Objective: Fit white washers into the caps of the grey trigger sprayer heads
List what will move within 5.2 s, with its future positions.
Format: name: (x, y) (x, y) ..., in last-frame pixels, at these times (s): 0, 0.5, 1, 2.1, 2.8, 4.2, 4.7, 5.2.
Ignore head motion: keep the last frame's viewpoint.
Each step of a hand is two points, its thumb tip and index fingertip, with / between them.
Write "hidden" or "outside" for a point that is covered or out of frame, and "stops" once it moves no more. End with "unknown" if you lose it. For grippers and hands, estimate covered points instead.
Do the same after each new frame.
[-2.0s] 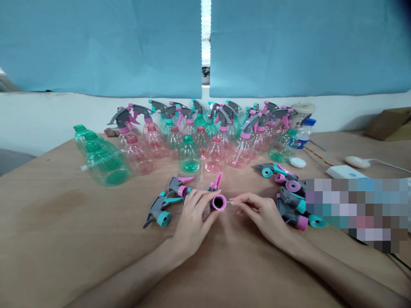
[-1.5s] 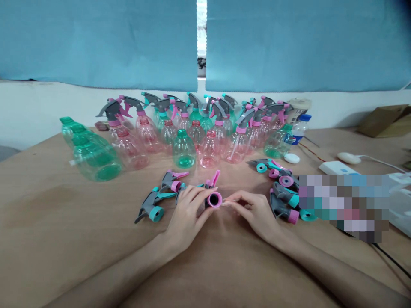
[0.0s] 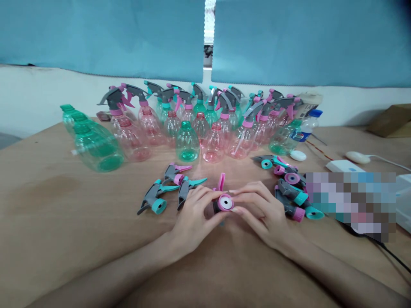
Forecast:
grey sprayer head with pink cap: (219, 202) (219, 202) (221, 206) (221, 202) (175, 186) (141, 181) stops
white washer: (226, 203) (227, 203) (228, 207) (226, 205) (180, 187) (151, 178) stops
grey sprayer head with teal cap: (292, 193) (292, 193) (292, 193) (292, 193) (292, 193) (292, 193) (289, 184) (251, 175)
left hand: (230, 212)/(228, 197) (230, 211)/(229, 198) (234, 216)/(231, 202) (228, 212)/(232, 197) (181, 195)/(181, 178) (252, 184)/(250, 174) (279, 183)/(287, 178) (239, 174)/(247, 169)
right hand: (238, 208)/(230, 203) (235, 210)/(228, 213) (235, 213)/(227, 215) (232, 212)/(226, 209) (232, 208)/(231, 206) (310, 217)/(308, 201) (299, 211)/(301, 191) (296, 215)/(295, 199)

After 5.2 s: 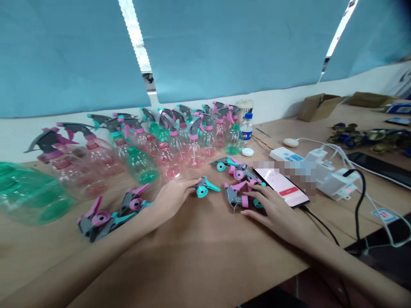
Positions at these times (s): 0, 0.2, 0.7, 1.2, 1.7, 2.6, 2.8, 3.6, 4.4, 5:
grey sprayer head with teal cap: (202, 187) (195, 190) (200, 194) (180, 214) (166, 216) (171, 223) (171, 222) (176, 222) (177, 224) (179, 223)
white washer: (202, 192) (195, 196) (203, 199) (186, 216) (176, 219) (181, 227) (179, 226) hidden hidden hidden
left hand: (194, 188)/(202, 181) (187, 192)/(196, 187) (199, 203)/(205, 201) (189, 225)/(189, 212) (177, 227)/(177, 212) (181, 234)/(184, 218) (180, 232)/(183, 216) (181, 234)/(188, 218) (183, 236)/(187, 228) (184, 237)/(189, 227)
right hand: (246, 211)/(244, 196) (245, 214)/(244, 199) (238, 217)/(239, 202) (231, 206)/(232, 192) (175, 229)/(175, 228) (177, 227)/(177, 228) (178, 227)/(178, 229) (178, 233)/(178, 230) (175, 240)/(177, 232) (172, 244)/(184, 239)

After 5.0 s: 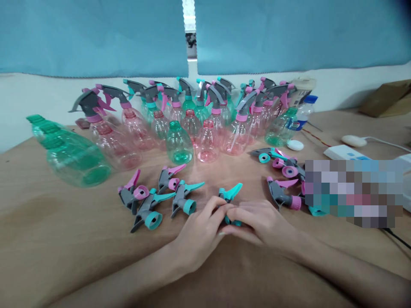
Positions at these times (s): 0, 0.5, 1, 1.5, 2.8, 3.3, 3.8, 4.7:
grey sprayer head with teal cap: (229, 210) (223, 204) (223, 203) (222, 205) (224, 207) stops
white washer: hidden hidden (236, 192) (242, 193) (229, 212) stops
left hand: (233, 226)/(234, 216) (226, 217)/(234, 204) (229, 219)/(234, 199) (230, 219)/(234, 202) (227, 221)/(235, 203) (222, 217)/(231, 206) stops
right hand: (225, 232)/(231, 228) (231, 214)/(243, 223) (244, 194)/(239, 194) (243, 190)/(241, 194) (241, 206)/(241, 206) (240, 219)/(233, 213) (237, 217)/(229, 211) (232, 216)/(230, 213)

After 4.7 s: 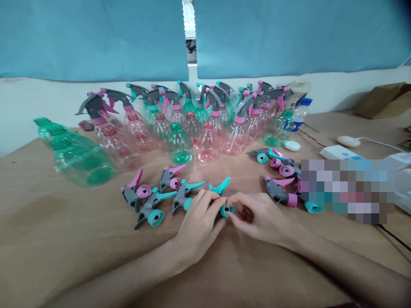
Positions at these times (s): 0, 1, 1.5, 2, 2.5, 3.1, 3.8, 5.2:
grey sprayer head with teal cap: (222, 205) (219, 199) (220, 222) (134, 274) (94, 248) (138, 220) (124, 219) (124, 219)
white washer: (227, 210) (225, 204) (225, 226) (134, 288) (95, 250) (114, 233) (135, 214) (135, 214)
grey sprayer head with pink cap: (290, 171) (290, 171) (290, 171) (290, 171) (290, 171) (290, 171) (287, 168) (229, 200)
grey sprayer head with pink cap: (279, 192) (279, 192) (279, 192) (279, 192) (279, 192) (276, 191) (269, 190) (250, 187)
left hand: (223, 214)/(229, 205) (226, 212)/(230, 194) (227, 234)/(233, 211) (134, 287)/(151, 262) (102, 254)/(106, 233) (152, 211)/(153, 197) (293, 214)/(292, 192) (231, 214)/(228, 192)
right hand: (231, 213)/(229, 210) (227, 235)/(224, 213) (240, 219)/(235, 205) (234, 207)/(236, 211) (224, 213)/(227, 216) (279, 203)/(270, 193) (284, 180)/(278, 160) (230, 212)/(224, 193)

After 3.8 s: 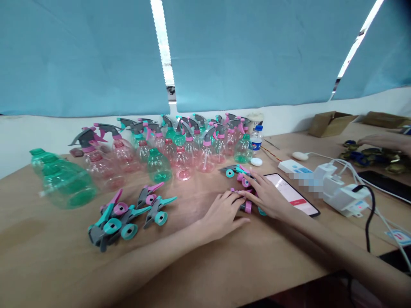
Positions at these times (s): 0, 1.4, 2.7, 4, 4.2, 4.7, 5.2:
grey sprayer head with pink cap: (249, 182) (193, 212) (180, 219) (183, 219) (183, 222) (184, 224) (185, 226)
white washer: hidden (191, 210) (179, 215) (182, 217) (184, 220) (186, 224) (187, 226)
grey sprayer head with pink cap: (239, 204) (199, 197) stops
left hand: (251, 222)/(249, 202) (193, 224)/(190, 205) (182, 220)/(180, 210) (181, 220)/(184, 210) (182, 222)/(187, 212) (183, 226)/(188, 216) (181, 227)/(190, 218)
right hand: (243, 192)/(241, 176) (189, 221)/(187, 205) (181, 241)/(178, 213) (184, 230)/(183, 215) (183, 231)/(183, 220) (182, 232)/(184, 228) (183, 234)/(186, 233)

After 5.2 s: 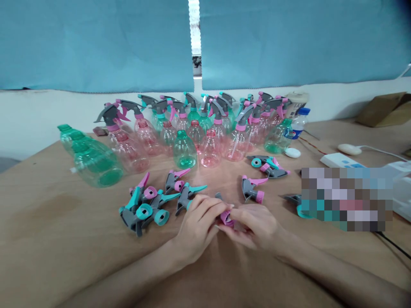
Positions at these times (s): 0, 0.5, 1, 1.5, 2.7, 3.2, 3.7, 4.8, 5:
grey sprayer head with pink cap: (223, 216) (219, 207) (220, 208) (220, 208) (222, 210) (222, 210) (221, 210) (217, 210) (217, 210)
white washer: (228, 218) (229, 210) (228, 207) (230, 203) (225, 208) (225, 207) (224, 208) (221, 207) (220, 207)
left hand: (224, 219)/(231, 210) (221, 211)/(223, 199) (222, 211)/(225, 198) (223, 211)/(225, 198) (226, 216)/(226, 199) (225, 215)/(227, 199) (224, 214)/(225, 199) stops
right hand: (224, 227)/(228, 226) (226, 222)/(233, 222) (228, 214)/(236, 209) (235, 208)/(233, 203) (233, 210)/(236, 208) (231, 215)/(230, 207) (235, 211)/(228, 213) (230, 211)/(231, 209) (228, 211)/(229, 208)

